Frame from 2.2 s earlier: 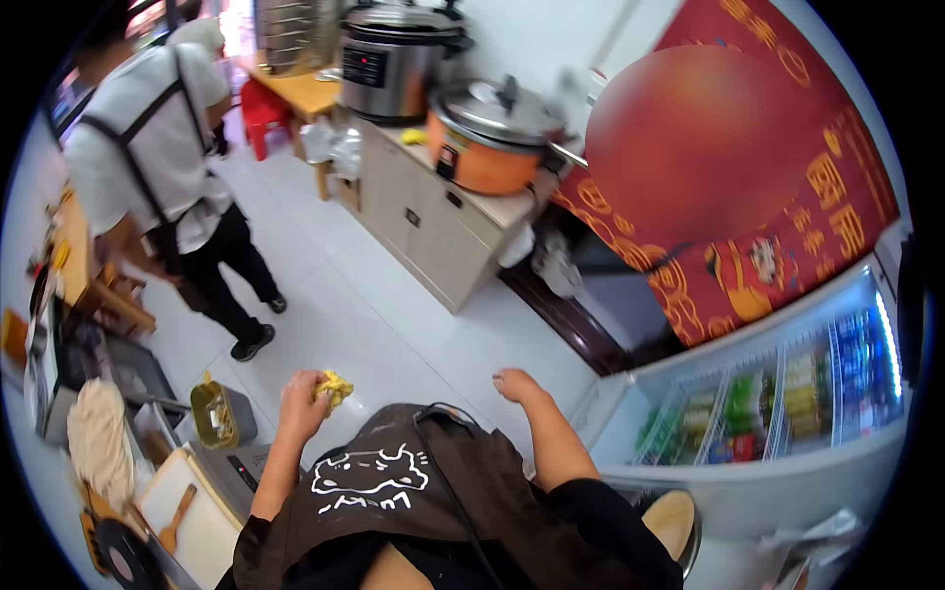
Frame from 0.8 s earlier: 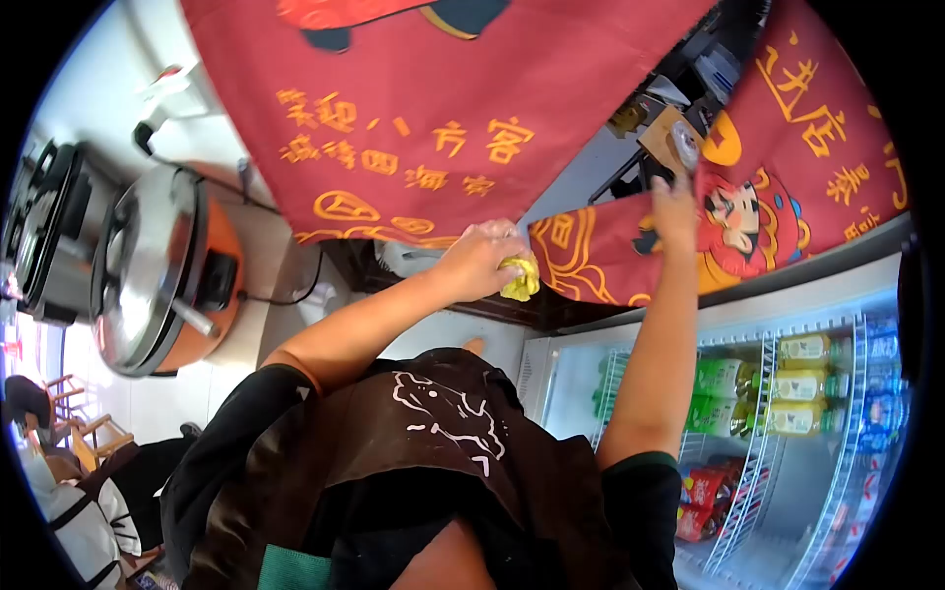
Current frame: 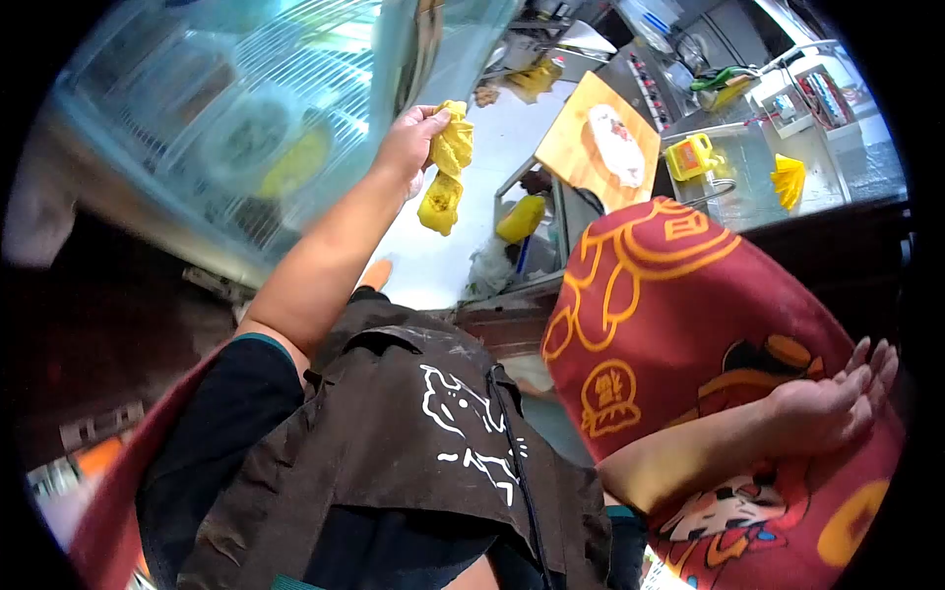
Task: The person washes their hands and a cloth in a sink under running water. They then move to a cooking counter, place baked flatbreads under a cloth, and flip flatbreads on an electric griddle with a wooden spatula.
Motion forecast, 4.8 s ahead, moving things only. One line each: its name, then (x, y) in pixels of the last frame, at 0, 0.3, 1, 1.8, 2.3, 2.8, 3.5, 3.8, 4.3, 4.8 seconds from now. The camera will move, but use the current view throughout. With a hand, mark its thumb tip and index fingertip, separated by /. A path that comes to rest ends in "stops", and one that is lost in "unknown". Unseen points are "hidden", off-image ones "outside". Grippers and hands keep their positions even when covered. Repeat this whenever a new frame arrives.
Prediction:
yellow cloth: (447, 159) (578, 74) (671, 178) (660, 215) (690, 201) (686, 200) (659, 209) stops
red printed door curtain: (694, 354) (670, 185) (716, 141) stops
left hand: (448, 109)/(448, 113) (588, 53)/(589, 65) (557, 125)/(539, 133) (551, 91)/(548, 95) (642, 92)/(643, 94) (697, 175)/(689, 186) (662, 202)/(659, 210) (661, 190)/(662, 198) (650, 207)/(645, 218) (664, 195)/(660, 198)
right hand: (874, 369)/(887, 344) (705, 147)/(727, 127) (686, 185)/(684, 186) (674, 215)/(671, 218) (698, 201)/(703, 199) (690, 206)/(692, 210) (677, 210)/(667, 208) (665, 211)/(659, 211) (670, 198)/(661, 202) (659, 219)/(657, 222)

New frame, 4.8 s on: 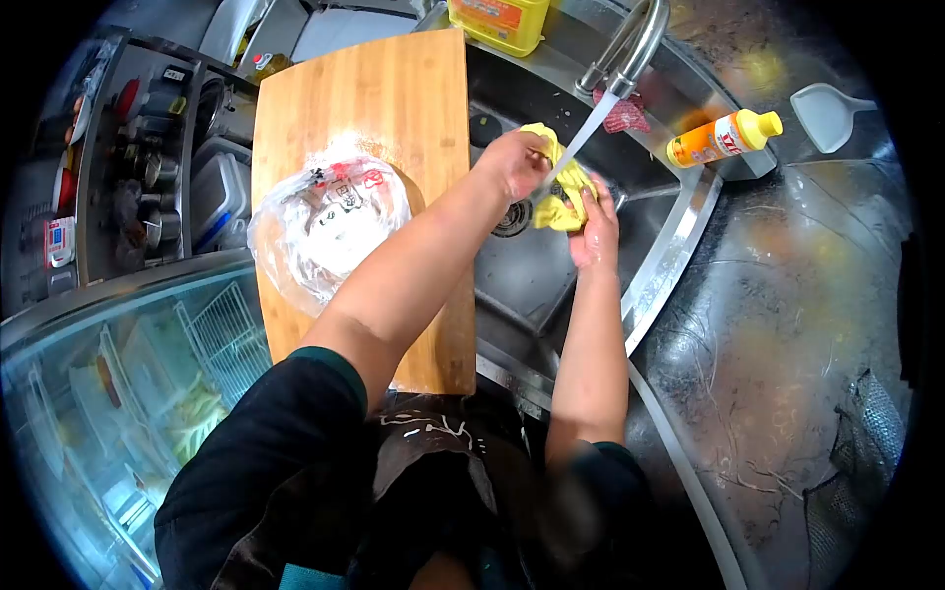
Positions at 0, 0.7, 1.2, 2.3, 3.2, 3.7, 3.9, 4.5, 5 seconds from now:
yellow cloth: (561, 180) (555, 177) (527, 169) (556, 189) (541, 201) (531, 243) (537, 249) (550, 277) (559, 284)
yellow woven basket with orange rim: hidden hidden hidden outside (591, 134) (588, 180) (571, 182) (562, 201) (566, 183)
left hand: (545, 134)/(546, 135) (546, 158)/(553, 168) (537, 154)/(553, 171) (559, 147)/(571, 167) (534, 159)/(550, 164) (551, 200)/(556, 206) (545, 205)/(554, 208) (541, 165)/(535, 182) (539, 138)/(542, 156)
right hand: (583, 189)/(585, 176) (556, 182)/(585, 175) (513, 193)/(543, 185) outside (644, 180)/(645, 185) (647, 213)/(635, 216) (573, 253)/(576, 232) (568, 266)/(570, 263) (574, 274)/(576, 270)

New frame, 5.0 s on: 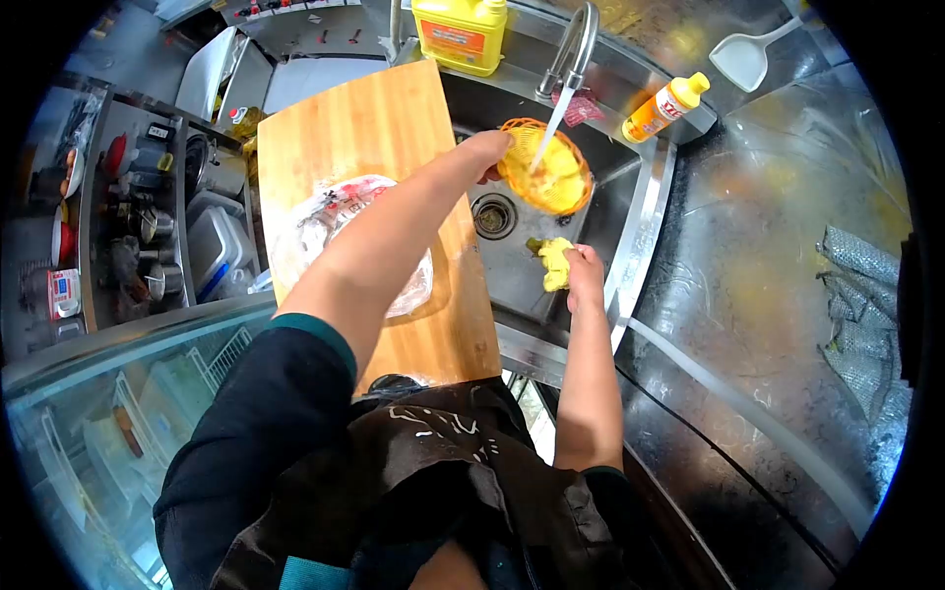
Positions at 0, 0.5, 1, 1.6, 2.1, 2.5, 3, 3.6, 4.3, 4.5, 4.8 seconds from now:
yellow cloth: (555, 263) (573, 243) (535, 137) (581, 218) (618, 285) hidden hidden hidden hidden hidden hidden
yellow woven basket with orange rim: (545, 167) (525, 161) (550, 159) (532, 165) (611, 244) (623, 241) (648, 235) (25, 255) (40, 246) stops
left hand: (514, 139)/(519, 156) (535, 134)/(511, 124) (523, 119)/(515, 145) (514, 172)/(507, 153) (595, 239)/(618, 213) (630, 316)/(660, 303) (610, 211)/(618, 166) (38, 253)/(44, 248) (41, 237)/(46, 235) stops
right hand: (566, 251)/(568, 248) (593, 241)/(590, 227) (529, 158)/(531, 139) (588, 209)/(590, 201) (637, 269)/(637, 255) unknown

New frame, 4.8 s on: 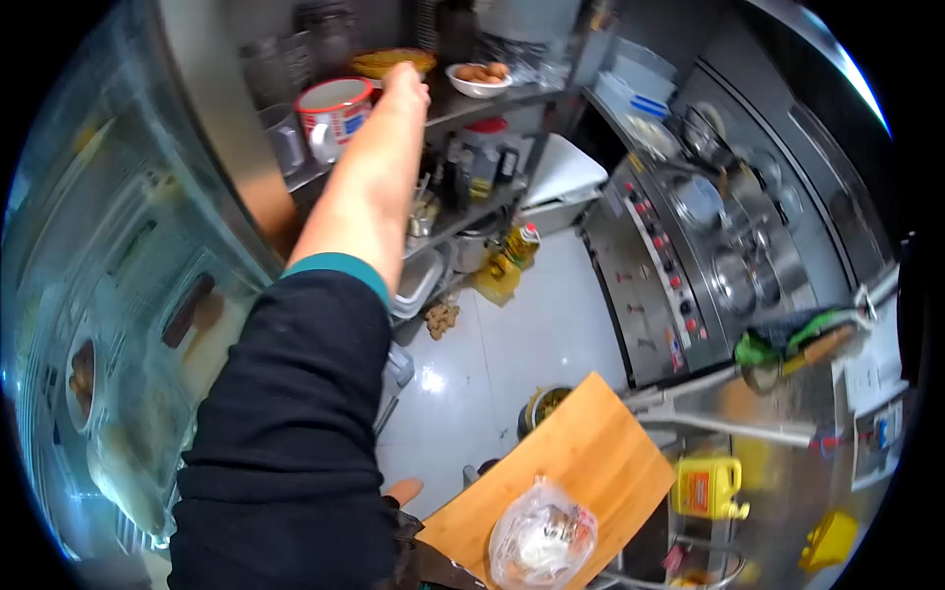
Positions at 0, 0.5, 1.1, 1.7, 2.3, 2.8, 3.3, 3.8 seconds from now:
yellow cloth: hidden outside outside (632, 571) (620, 582) (588, 584) outside (636, 583)
yellow woven basket with orange rim: (393, 62) (423, 79) stops
left hand: (405, 60)/(409, 63) (733, 353)/(733, 333) (650, 576)/(641, 587) (650, 568)/(656, 562) (610, 571)/(603, 568) (611, 577)/(604, 570) (627, 585)/(623, 576) (661, 573)/(654, 585)

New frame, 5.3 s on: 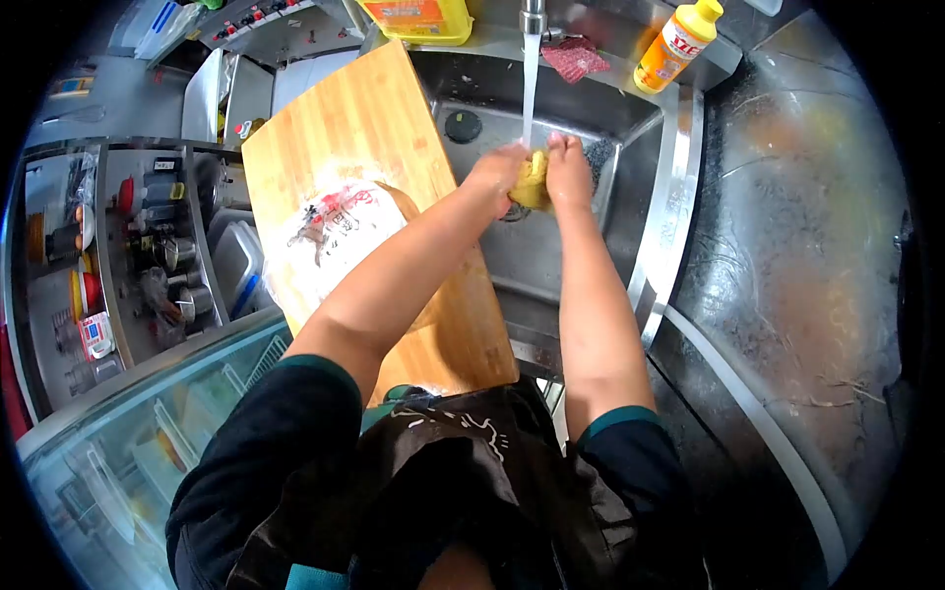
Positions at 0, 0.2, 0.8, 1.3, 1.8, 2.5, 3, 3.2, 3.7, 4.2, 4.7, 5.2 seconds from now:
yellow cloth: (530, 180) (528, 170) (535, 185) (533, 179) (532, 173) (520, 151) (550, 170) (548, 166) (521, 180) (540, 171) stops
left hand: (529, 146)/(536, 154) (509, 130)/(511, 128) (530, 140)/(540, 166) (527, 145)/(531, 161) (516, 131)/(537, 153) (540, 151)/(548, 158) (546, 136)/(548, 152) (544, 135)/(546, 142) (533, 146)/(546, 155) (543, 118)/(539, 146) (528, 138)/(545, 150) (506, 120)/(518, 129)
right hand: (554, 139)/(554, 150) (555, 155)/(550, 152) (558, 147)/(565, 154) (491, 142)/(506, 156) (559, 118)/(553, 138) (499, 149)/(514, 153) (553, 130)/(542, 135) (549, 168)/(557, 152) (501, 153)/(510, 166) (561, 138)/(551, 142) (507, 141)/(515, 156) (555, 154)/(549, 160)

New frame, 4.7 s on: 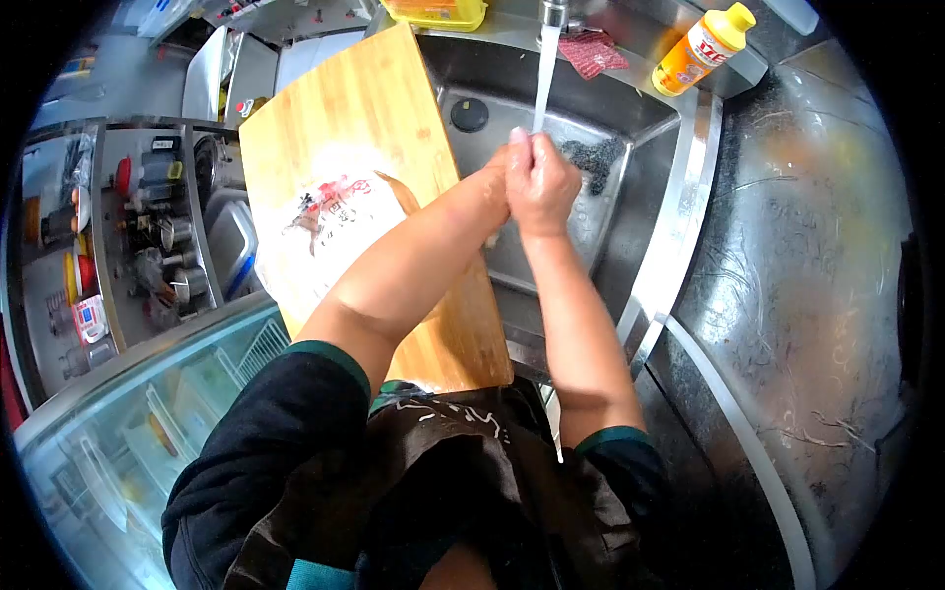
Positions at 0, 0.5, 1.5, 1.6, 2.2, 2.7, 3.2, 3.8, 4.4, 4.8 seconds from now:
yellow cloth: (545, 166) (542, 164) (541, 163) (541, 163) (553, 156) (528, 133) (571, 135) (568, 138) (564, 141) (572, 156)
left hand: (537, 133)/(555, 146) (516, 112)/(527, 122) (514, 123)/(532, 142) (522, 120)/(532, 142) (535, 132)/(543, 135) (516, 126)/(526, 119) (537, 126)/(540, 121) (559, 134)/(564, 157) (541, 96)/(567, 114) (549, 113)/(569, 126)
right hand: (516, 137)/(524, 153) (565, 151)/(558, 157) (549, 127)/(553, 137) (568, 113)/(570, 129) (599, 75)/(592, 84) (587, 9)/(573, 19) (603, 114)/(604, 114) (533, 126)/(539, 140) (584, 163)/(586, 150) (605, 150)/(601, 135)

